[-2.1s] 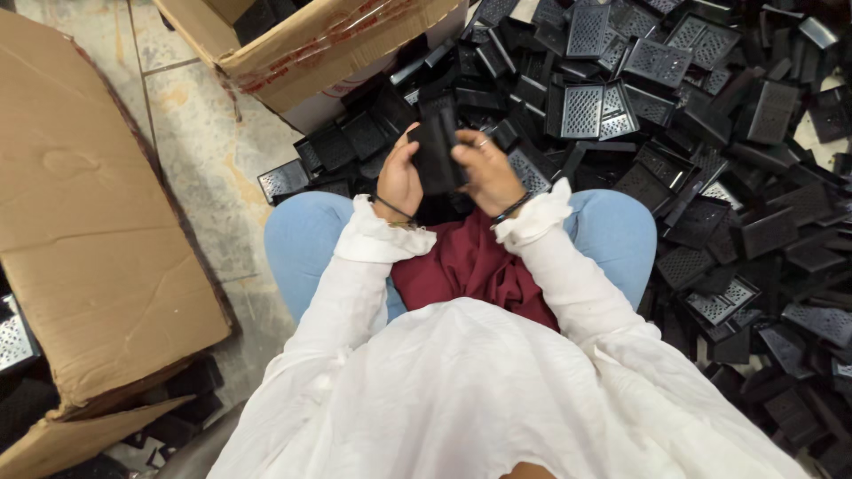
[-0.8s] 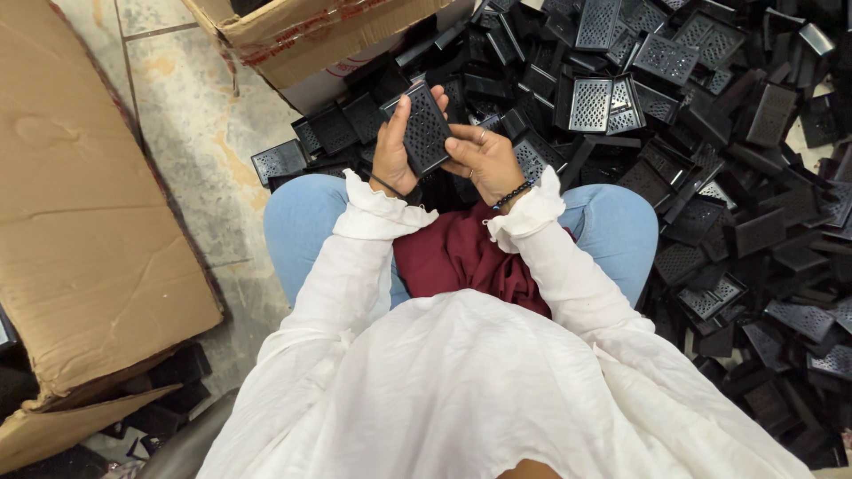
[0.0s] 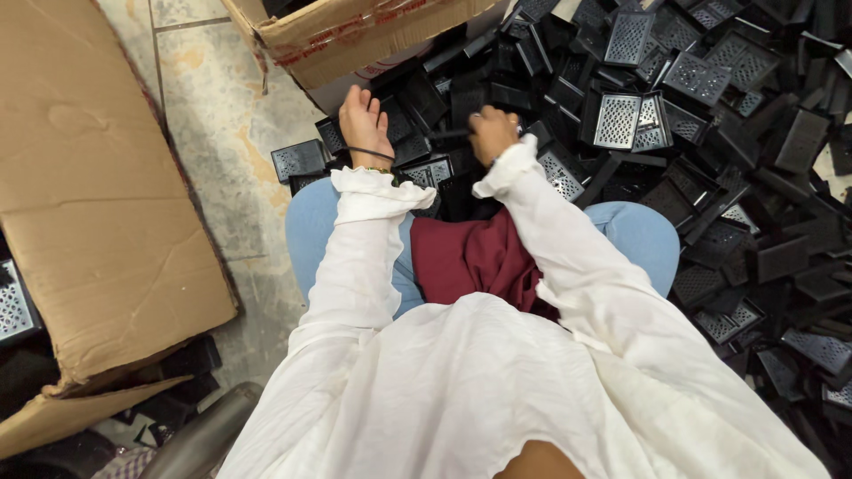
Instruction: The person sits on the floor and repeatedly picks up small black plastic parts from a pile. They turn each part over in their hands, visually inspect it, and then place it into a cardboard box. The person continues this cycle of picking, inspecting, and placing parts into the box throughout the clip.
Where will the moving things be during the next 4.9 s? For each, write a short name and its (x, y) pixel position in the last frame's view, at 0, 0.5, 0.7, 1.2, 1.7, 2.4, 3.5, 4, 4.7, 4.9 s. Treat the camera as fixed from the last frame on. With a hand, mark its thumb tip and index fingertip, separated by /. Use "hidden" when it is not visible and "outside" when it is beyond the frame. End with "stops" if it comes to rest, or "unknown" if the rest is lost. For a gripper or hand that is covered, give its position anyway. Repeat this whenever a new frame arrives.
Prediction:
black plastic tray: hidden (407, 103) (427, 91) (470, 132) (446, 129) (453, 139) hidden hidden hidden hidden
black perforated plastic lid: (455, 136) (506, 153) (508, 144) (480, 127) (451, 130) (458, 140) hidden hidden hidden hidden
black plastic tray: hidden hidden hidden hidden hidden hidden hidden hidden (468, 181) (420, 127)
left hand: (352, 77)/(359, 75) (423, 119)/(407, 109) (438, 98)/(421, 87) (454, 131)/(478, 127) (440, 112)/(460, 122) (419, 110)/(452, 94) (378, 72)/(381, 62) (457, 105)/(457, 106) (499, 149)/(501, 159) (417, 94)/(409, 85)
right hand: (467, 135)/(467, 123) (494, 188)/(504, 159) (497, 180)/(506, 157) (486, 148)/(492, 125) (455, 147)/(460, 127) (449, 172)/(461, 141) (459, 46)/(464, 45) (477, 158)/(472, 154) (493, 150)/(485, 135) (509, 92)/(511, 79)

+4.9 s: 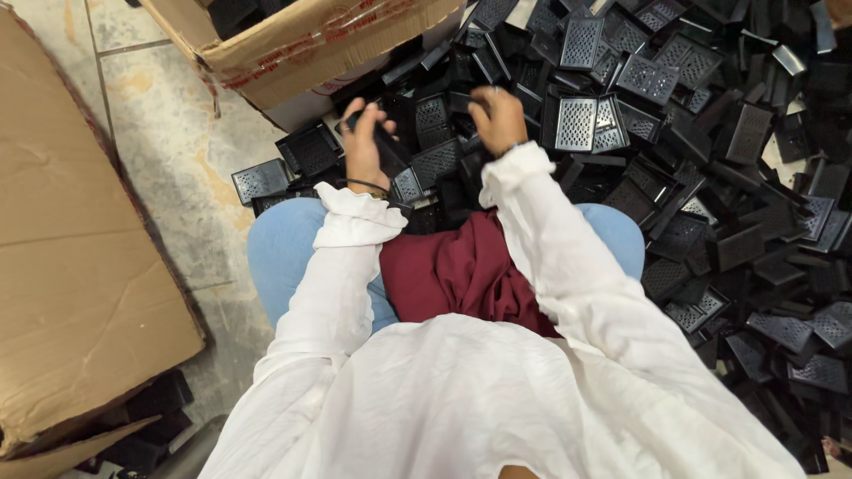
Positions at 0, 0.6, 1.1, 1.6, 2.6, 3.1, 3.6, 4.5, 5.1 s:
black plastic tray: (381, 142) (398, 153) (408, 150) (407, 144) (409, 139) (441, 115) hidden hidden hidden
black perforated plastic lid: hidden (487, 68) (478, 73) (443, 126) (412, 137) (441, 112) hidden hidden hidden
black plastic tray: hidden hidden hidden hidden hidden hidden hidden (392, 159) (415, 156)
black perforated plastic lid: hidden hidden hidden hidden hidden hidden hidden (489, 95) (441, 125)
left hand: (374, 110)/(366, 101) (381, 111)/(385, 114) (392, 112)/(399, 122) (360, 110)/(404, 103) (383, 104)/(404, 96) (444, 146)/(442, 135) (341, 105)/(371, 105) (386, 113)/(378, 104) (421, 125)/(424, 131)
right hand: (467, 103)/(468, 90) (487, 83)/(480, 77) (475, 90)/(479, 48) (436, 138)/(447, 98) (437, 146)/(427, 136) (466, 136)/(466, 122) (470, 4)/outside (468, 119)/(474, 106) (455, 150)/(476, 126)

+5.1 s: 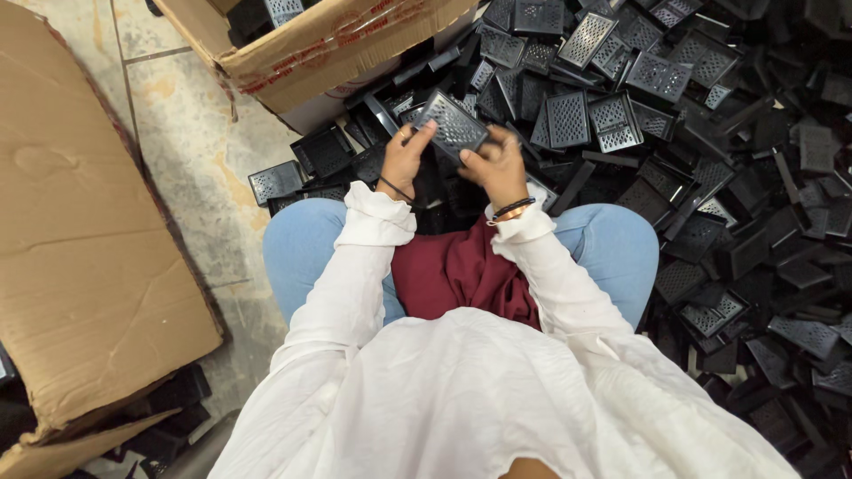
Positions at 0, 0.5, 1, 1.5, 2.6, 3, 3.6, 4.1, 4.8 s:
black perforated plastic lid: (451, 126) (432, 151) (431, 151) hidden hidden hidden hidden hidden hidden
black plastic tray: hidden hidden hidden hidden (409, 143) (417, 160) (423, 166) (431, 151) (429, 147)
black perforated plastic lid: (568, 120) (568, 120) (568, 120) (568, 120) (568, 120) (561, 122) (554, 119) (451, 131) (432, 150)
left hand: (431, 126)/(435, 132) (373, 112)/(426, 108) (422, 120)/(425, 103) (324, 107)/(360, 93) (421, 112)/(399, 104) (424, 120)/(417, 115) (443, 129)/(439, 134) (420, 118)/(435, 122) (423, 122)/(423, 107)
right hand: (465, 151)/(486, 127) (430, 172)/(440, 142) (438, 165)/(443, 137) (437, 44)/(435, 29) (520, 131)/(521, 130) (515, 133)/(517, 132) (487, 129)/(495, 123) (443, 157)/(453, 131) (423, 175)/(435, 143)

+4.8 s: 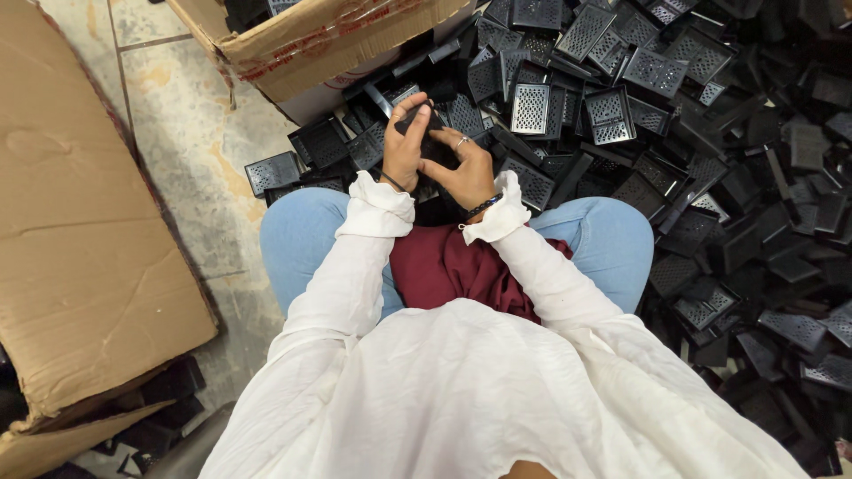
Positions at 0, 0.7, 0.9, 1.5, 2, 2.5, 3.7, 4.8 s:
black plastic tray: hidden (406, 162) (404, 159) (408, 135) (423, 124) (413, 139) hidden hidden
black perforated plastic lid: hidden hidden hidden (484, 77) (468, 100) (437, 126) hidden hidden
left hand: (423, 111)/(423, 97) (307, 95)/(338, 81) (373, 96)/(365, 101) (406, 103)/(389, 79) (417, 108)/(419, 118) (377, 98)/(421, 98) (311, 95)/(330, 92) (356, 92)/(395, 89)
right hand: (422, 164)/(434, 133) (420, 29)/(418, 20) (392, 153)/(411, 111) (445, 97)/(468, 81) (453, 132)/(470, 109) (428, 154)/(445, 118) (392, 50)/(408, 32) (485, 130)/(474, 88)

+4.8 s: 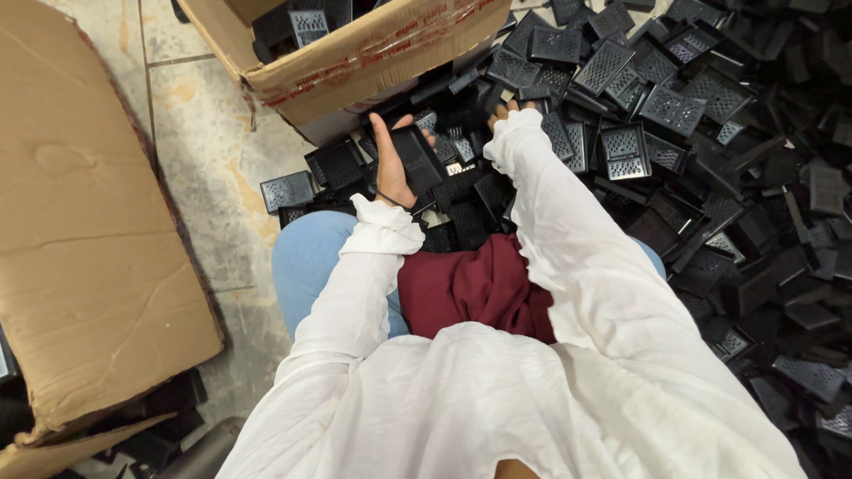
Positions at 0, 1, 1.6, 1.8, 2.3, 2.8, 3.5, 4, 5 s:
black plastic tray: (418, 160) (431, 154) (428, 157) (439, 158) (440, 162) (437, 162) (419, 145) hidden hidden
black perforated plastic lid: (527, 101) (435, 152) (436, 156) (446, 158) (446, 162) (442, 161) (422, 142) hidden hidden
black plastic tray: hidden hidden hidden hidden hidden hidden hidden (418, 192) (408, 148)
left hand: (374, 121)/(412, 118) (390, 127)/(427, 113) (383, 125)/(428, 115) (401, 129)/(429, 119) (400, 128)/(428, 120) (395, 128)/(437, 120) (369, 112)/(401, 102) (341, 116)/(358, 110) (356, 118)/(400, 103)
right hand: (499, 161)/(490, 119) (424, 181)/(443, 152) (436, 177)/(454, 146) (429, 188)/(455, 150) (432, 186)/(456, 148) (433, 185)/(445, 150) (450, 149)/(449, 135) (419, 201)/(422, 184) (475, 171)/(489, 134)

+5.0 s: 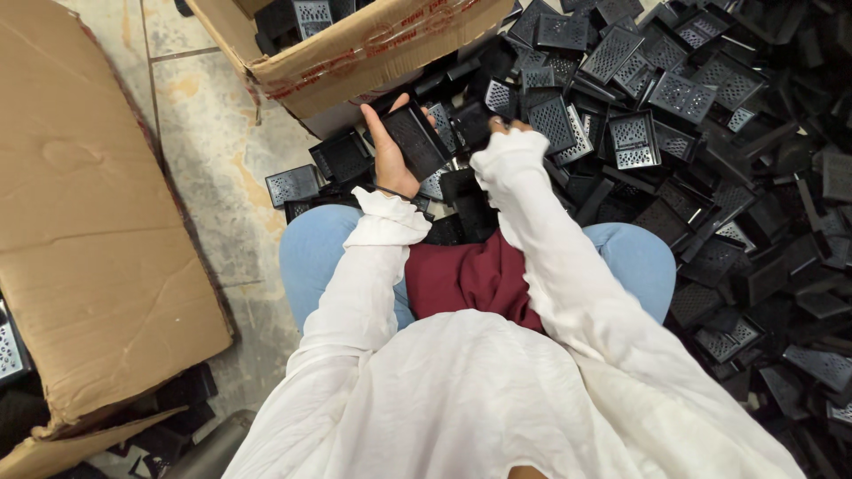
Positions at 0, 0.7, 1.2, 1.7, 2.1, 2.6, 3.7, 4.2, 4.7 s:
black plastic tray: (415, 140) (442, 150) (439, 151) (447, 154) (476, 115) hidden hidden hidden hidden
black perforated plastic lid: (477, 128) (447, 149) (443, 150) (449, 153) (476, 112) hidden hidden hidden hidden
black plastic tray: hidden hidden hidden hidden hidden hidden (415, 154) (430, 164) (440, 167)
black perforated plastic lid: hidden hidden hidden hidden hidden hidden hidden (491, 97) (455, 144)
left hand: (362, 109)/(407, 94) (400, 116)/(439, 107) (439, 129)/(435, 111) (423, 118)/(448, 114) (479, 154)/(473, 140) (363, 114)/(384, 110) (417, 124)/(396, 115) (425, 130)/(419, 124) (447, 131)/(450, 131)
right hand: (482, 162)/(496, 125) (443, 182)/(454, 156) (443, 192)/(448, 166) (473, 166)/(469, 152) (496, 141)/(505, 123) (439, 53)/(452, 40) (451, 134)/(450, 119) (476, 114)/(490, 95) (451, 157)/(472, 121)

